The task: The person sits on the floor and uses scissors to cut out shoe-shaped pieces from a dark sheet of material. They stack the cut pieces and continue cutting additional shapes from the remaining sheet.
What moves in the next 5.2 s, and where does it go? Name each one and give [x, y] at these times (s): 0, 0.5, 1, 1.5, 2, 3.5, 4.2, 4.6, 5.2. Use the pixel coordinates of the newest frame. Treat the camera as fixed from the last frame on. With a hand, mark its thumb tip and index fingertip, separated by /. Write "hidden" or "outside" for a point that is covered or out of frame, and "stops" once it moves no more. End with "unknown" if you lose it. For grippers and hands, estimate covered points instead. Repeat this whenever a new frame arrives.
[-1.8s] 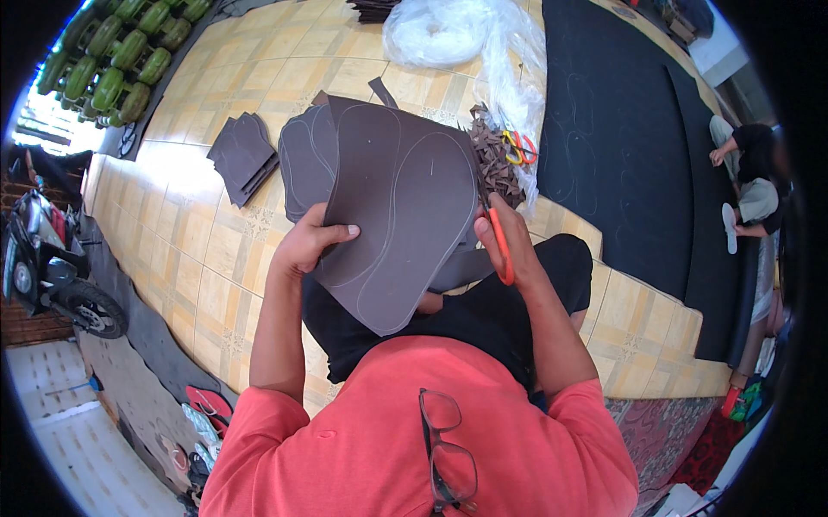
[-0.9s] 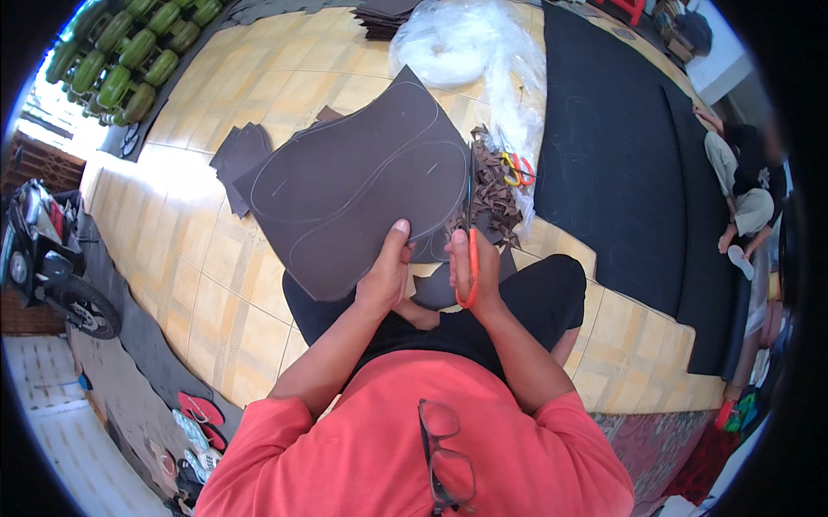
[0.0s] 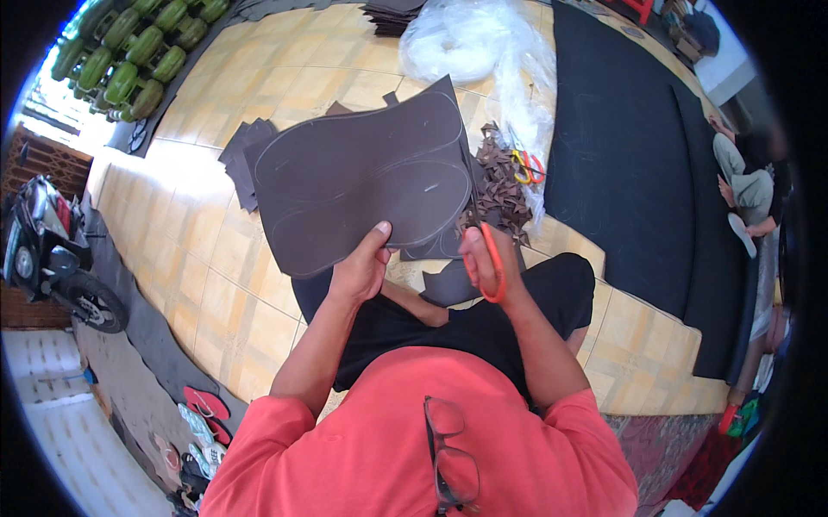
large orange-handled scissors: [483, 233] [478, 246] [496, 220] [494, 233] [493, 244] [511, 239] [513, 241] [511, 239] [502, 239]
brown sheet with sole outlines: [362, 181] [391, 190] [368, 201] [356, 195] [351, 171] [385, 236] [338, 166] stops
brown sheet with sole outlines: hidden hidden hidden [452, 199] [452, 199] [452, 199] [452, 199] [467, 198] [410, 151]
left hand: [385, 224]/[379, 201] [415, 243]/[411, 217] [368, 242]/[363, 232] [348, 234]/[345, 221] [316, 196]/[316, 171] [343, 225]/[349, 202] [427, 244]/[401, 225] [427, 231]/[414, 217] [395, 210]/[386, 184]
right hand: [471, 230]/[468, 252] [467, 220]/[456, 226] [485, 216]/[480, 223] [478, 234]/[488, 240] [479, 250]/[486, 267] [508, 236]/[498, 259] [500, 238]/[499, 260] [499, 236]/[497, 258] [490, 236]/[486, 252]

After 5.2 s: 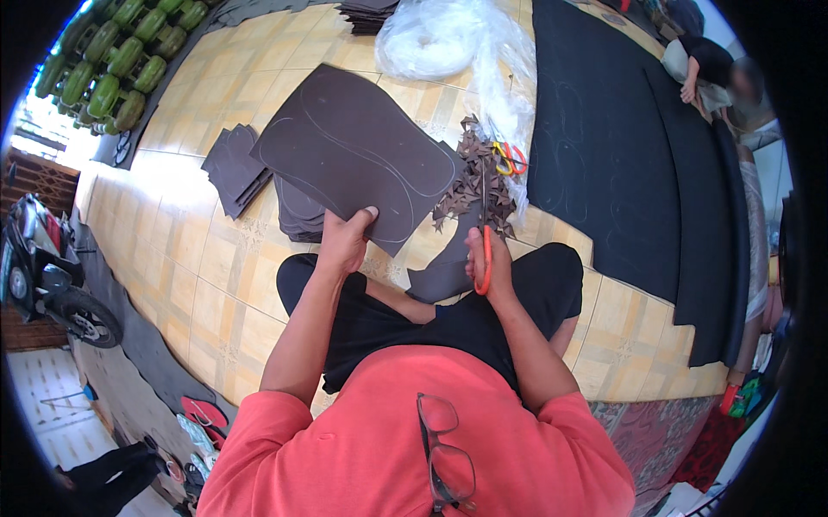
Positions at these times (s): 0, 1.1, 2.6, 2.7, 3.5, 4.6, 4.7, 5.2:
large orange-handled scissors: [485, 233] [468, 234] [491, 225] [495, 223] [460, 218] [457, 229] [451, 234] [453, 241]
brown sheet with sole outlines: [358, 153] [320, 161] [380, 269] [383, 266] [334, 172] [329, 158] [333, 159] [340, 159]
left hand: [374, 209]/[364, 184] [329, 214]/[325, 186] [331, 261]/[348, 250] [331, 253]/[350, 245] [364, 228]/[357, 206] [322, 216]/[317, 192] stops
right hand: [472, 230]/[469, 246] [457, 232]/[456, 253] [468, 231]/[468, 239] [468, 227]/[468, 232] [444, 216]/[450, 221] [447, 231]/[450, 245] [441, 240]/[450, 246] [440, 248]/[459, 260]

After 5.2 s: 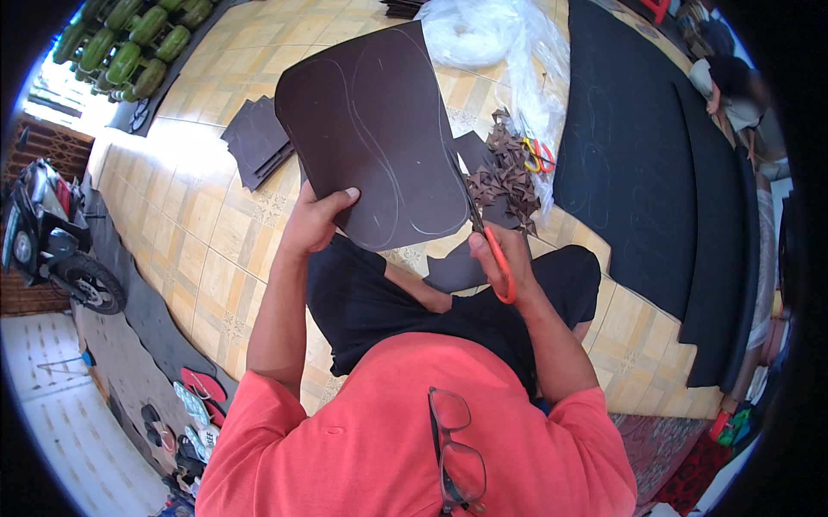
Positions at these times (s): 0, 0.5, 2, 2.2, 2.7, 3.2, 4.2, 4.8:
large orange-handled scissors: [483, 233] [491, 247] [501, 220] [503, 223] [517, 228] [496, 235] [666, 320] [695, 349]
brown sheet with sole outlines: [375, 137] [397, 156] [407, 222] [407, 231] [360, 171] [350, 149] stops
left hand: [354, 193]/[353, 164] [383, 209]/[379, 181] [369, 258]/[380, 227] [362, 261]/[376, 230] [331, 201]/[336, 180] [283, 254]/[268, 247] [302, 313]/[282, 300] [303, 315]/[283, 302]
right hand: [470, 238]/[487, 253] [471, 241]/[469, 244] [488, 221]/[497, 236] [489, 219]/[497, 233] [507, 226]/[505, 251] [485, 238]/[495, 257] [650, 313]/[647, 322] [675, 343]/[680, 370]

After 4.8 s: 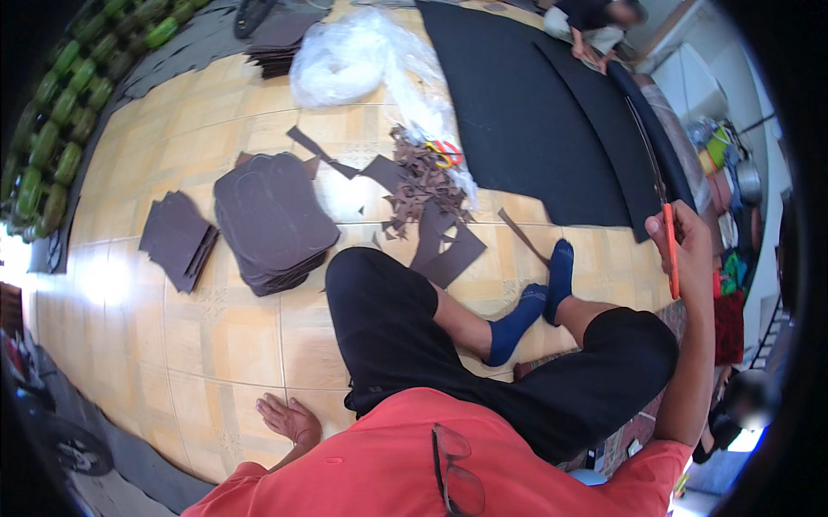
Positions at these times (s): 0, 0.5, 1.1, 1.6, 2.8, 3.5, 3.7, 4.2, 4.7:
large orange-handled scissors: [665, 209] [584, 130] [498, 213] [472, 224] hidden hidden hidden [443, 213] [443, 213]
small stack of brown cut sheets: [177, 239] [177, 239] [177, 239] [177, 239] [190, 225] [257, 223] [254, 204] [194, 165] [255, 201]
left hand: [290, 400]/[264, 397] [290, 398]/[263, 395] [287, 393]/[264, 393] [202, 274]/[218, 284] [201, 240]/[193, 241] [221, 201]/[201, 178] [222, 198]/[214, 179] [187, 204]/[191, 192] [244, 238]/[205, 217]
right hand: [647, 215]/[663, 233] [570, 142]/[606, 148] [487, 208]/[504, 211] [479, 231]/[482, 216] [241, 181]/[245, 188] [264, 174]/[252, 167] [262, 171]/[250, 168] [262, 160]/[265, 138] [311, 195]/[305, 175]

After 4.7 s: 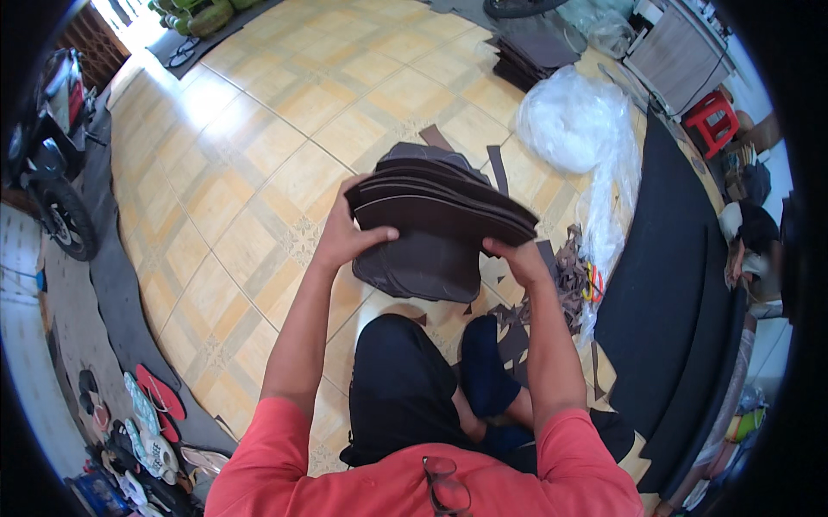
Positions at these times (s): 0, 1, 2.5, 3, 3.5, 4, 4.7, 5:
small stack of brown cut sheets: [437, 207] [324, 198] [407, 87] [394, 78] [465, 11] [533, 49] [538, 56] [538, 56]
large stack of rounded brown sheets: [419, 258] [419, 258] [481, 94] [475, 85] stops
left hand: [400, 231]/[372, 171] [301, 210]/[288, 205] [403, 101]/[391, 93] [384, 90]/[374, 85] [458, 17]/[446, 17] [531, 51]/[523, 50] [406, 151]/[383, 139] [408, 151]/[383, 143]
right hand: [484, 240]/[489, 213] [497, 241]/[500, 232] [496, 128]/[486, 135] [509, 156]/[522, 141] [508, 168]/[516, 157] [506, 172]/[514, 161] [510, 164]/[518, 154] [557, 159]/[554, 140]

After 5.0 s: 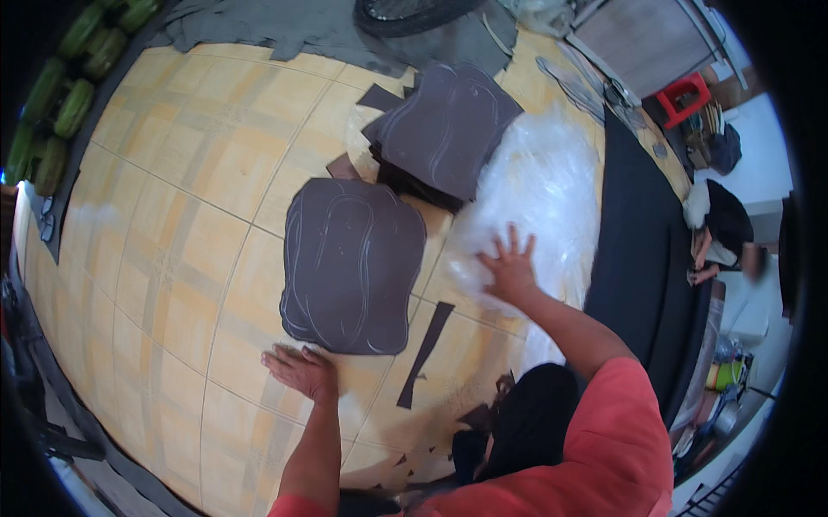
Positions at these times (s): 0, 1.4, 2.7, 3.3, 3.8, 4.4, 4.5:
large stack of rounded brown sheets: [352, 266] [290, 165] [345, 95] stops
bundle of clear plastic: [530, 220] [560, 174] stops
left hand: [302, 347]/[273, 346] [289, 208]/[251, 215] [283, 415]/[258, 399] [271, 395]/[249, 382] [522, 433]/[526, 425] [556, 422]/[547, 421] [558, 421]/[548, 420]
right hand: [485, 287]/[481, 254] [329, 196]/[348, 182] [494, 319]/[501, 304] [556, 418]/[556, 412] [500, 454]/[505, 448] [490, 447]/[493, 441] [492, 449]/[497, 442]

